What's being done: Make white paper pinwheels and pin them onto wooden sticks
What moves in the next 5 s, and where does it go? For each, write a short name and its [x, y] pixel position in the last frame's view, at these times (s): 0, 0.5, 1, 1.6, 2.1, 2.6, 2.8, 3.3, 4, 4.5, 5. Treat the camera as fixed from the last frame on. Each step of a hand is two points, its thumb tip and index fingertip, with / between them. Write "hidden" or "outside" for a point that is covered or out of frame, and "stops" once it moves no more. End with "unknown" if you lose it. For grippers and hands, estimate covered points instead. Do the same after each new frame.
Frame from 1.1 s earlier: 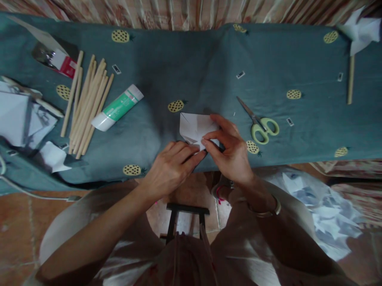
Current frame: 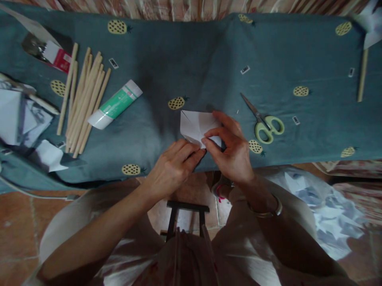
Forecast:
white paper pinwheel: [199, 130] [199, 130] [199, 131] [198, 131] [200, 132] [201, 137] [200, 137] [201, 137] [206, 143] [204, 141] [203, 141]
left hand: [200, 161]/[206, 154] [201, 161]/[206, 154] [201, 161]/[205, 155] [200, 161]/[205, 155] [200, 160]/[205, 153] [185, 144]/[191, 140] [199, 157]/[203, 150] [204, 159]/[205, 156] [205, 168]/[208, 162] stops
right hand: [207, 139]/[202, 137] [207, 139]/[202, 138] [208, 141]/[201, 140] [207, 146]/[194, 140] [218, 143]/[203, 134] [221, 133]/[217, 123] [221, 137]/[216, 130] [232, 149]/[215, 141] [222, 158]/[216, 158] [214, 151]/[210, 153] [213, 149]/[209, 153]

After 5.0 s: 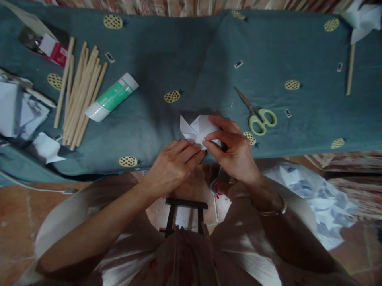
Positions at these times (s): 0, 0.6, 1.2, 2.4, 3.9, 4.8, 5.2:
white paper pinwheel: [198, 133] [197, 132] [197, 132] [197, 132] [199, 131] [207, 137] [206, 137]
left hand: [199, 161]/[205, 155] [200, 161]/[204, 155] [199, 161]/[203, 155] [200, 160]/[203, 156] [211, 164]/[212, 155] [205, 159]/[207, 156] [201, 159]/[202, 157]
right hand: [207, 141]/[204, 144] [206, 140]/[204, 144] [206, 140]/[203, 143] [206, 147]/[194, 142] [210, 125]/[207, 122] [226, 134]/[225, 137] [221, 153]/[214, 151]

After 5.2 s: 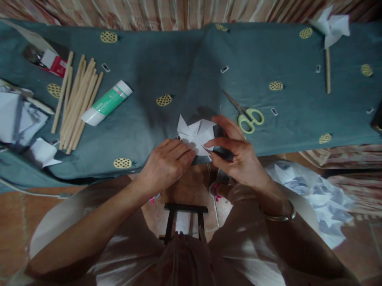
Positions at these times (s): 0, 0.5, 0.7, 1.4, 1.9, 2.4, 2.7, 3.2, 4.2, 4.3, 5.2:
left hand: [192, 158]/[194, 156] [191, 157]/[200, 149] [191, 159]/[199, 154] [194, 158]/[198, 154] [194, 158]/[198, 155] [193, 158]/[197, 154] [192, 157]/[197, 154] [192, 156]/[199, 151] [185, 144]/[192, 133] [188, 148]/[193, 134] [191, 153]/[192, 146]
right hand: [212, 151]/[204, 149] [205, 145]/[202, 148] [203, 144]/[201, 147] [202, 144]/[202, 147] [202, 145]/[196, 143] [203, 147]/[193, 144] [202, 150]/[188, 140] [213, 145]/[200, 133] [210, 143]/[207, 140] [209, 143]/[206, 142] [199, 141]/[192, 139]

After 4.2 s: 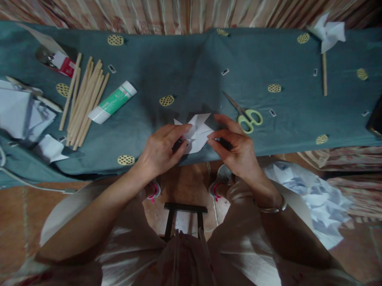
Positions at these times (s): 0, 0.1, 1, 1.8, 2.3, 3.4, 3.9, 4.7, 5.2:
left hand: [187, 143]/[193, 132] [190, 146]/[194, 133] [192, 152]/[194, 144] [192, 152]/[195, 145] [192, 155]/[198, 148] [190, 154]/[195, 144] [185, 139]/[187, 138] [189, 135]/[188, 138] [188, 134]/[188, 138]
right hand: [210, 141]/[208, 139] [210, 142]/[207, 140] [200, 139]/[193, 138] [200, 138]/[192, 133] [200, 138]/[197, 137] [200, 140]/[193, 139] [202, 149]/[190, 139] [203, 148]/[188, 136] [203, 147]/[196, 141]

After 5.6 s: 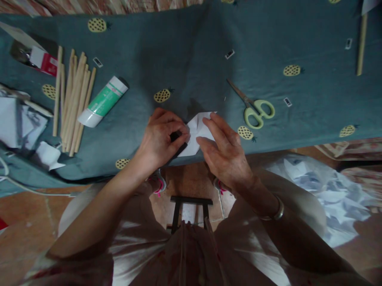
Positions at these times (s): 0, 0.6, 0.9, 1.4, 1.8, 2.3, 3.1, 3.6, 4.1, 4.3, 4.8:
white paper pinwheel: [196, 133] [196, 133] [196, 133] [195, 133] [193, 132] [191, 131] [184, 125] [182, 127] [185, 128] [191, 117] [187, 107]
left hand: [189, 135]/[188, 138] [189, 134]/[187, 137] [189, 134]/[187, 137] [190, 134]/[188, 136] [179, 127]/[182, 125] [180, 127]/[176, 122] [178, 125]/[172, 110] [187, 132]/[176, 104] [188, 131]/[178, 105] [189, 123]/[177, 95] [188, 112]/[168, 74]
right hand: [205, 148]/[191, 140] [205, 147]/[189, 135] [206, 148]/[190, 136] [201, 151]/[192, 139] [198, 145]/[193, 139] [202, 138]/[192, 138] [187, 147]/[184, 131] [186, 161]/[180, 133] [192, 161]/[183, 133] [231, 136]/[237, 87] [187, 112]/[204, 79]

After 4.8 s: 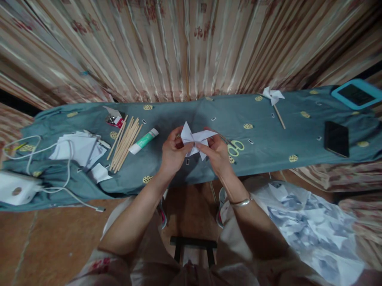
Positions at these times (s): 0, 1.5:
white paper pinwheel: [195, 142] [182, 139]
left hand: [196, 144]/[186, 129] [180, 142]/[173, 129]
right hand: [196, 144]/[202, 131] [205, 132]/[197, 135]

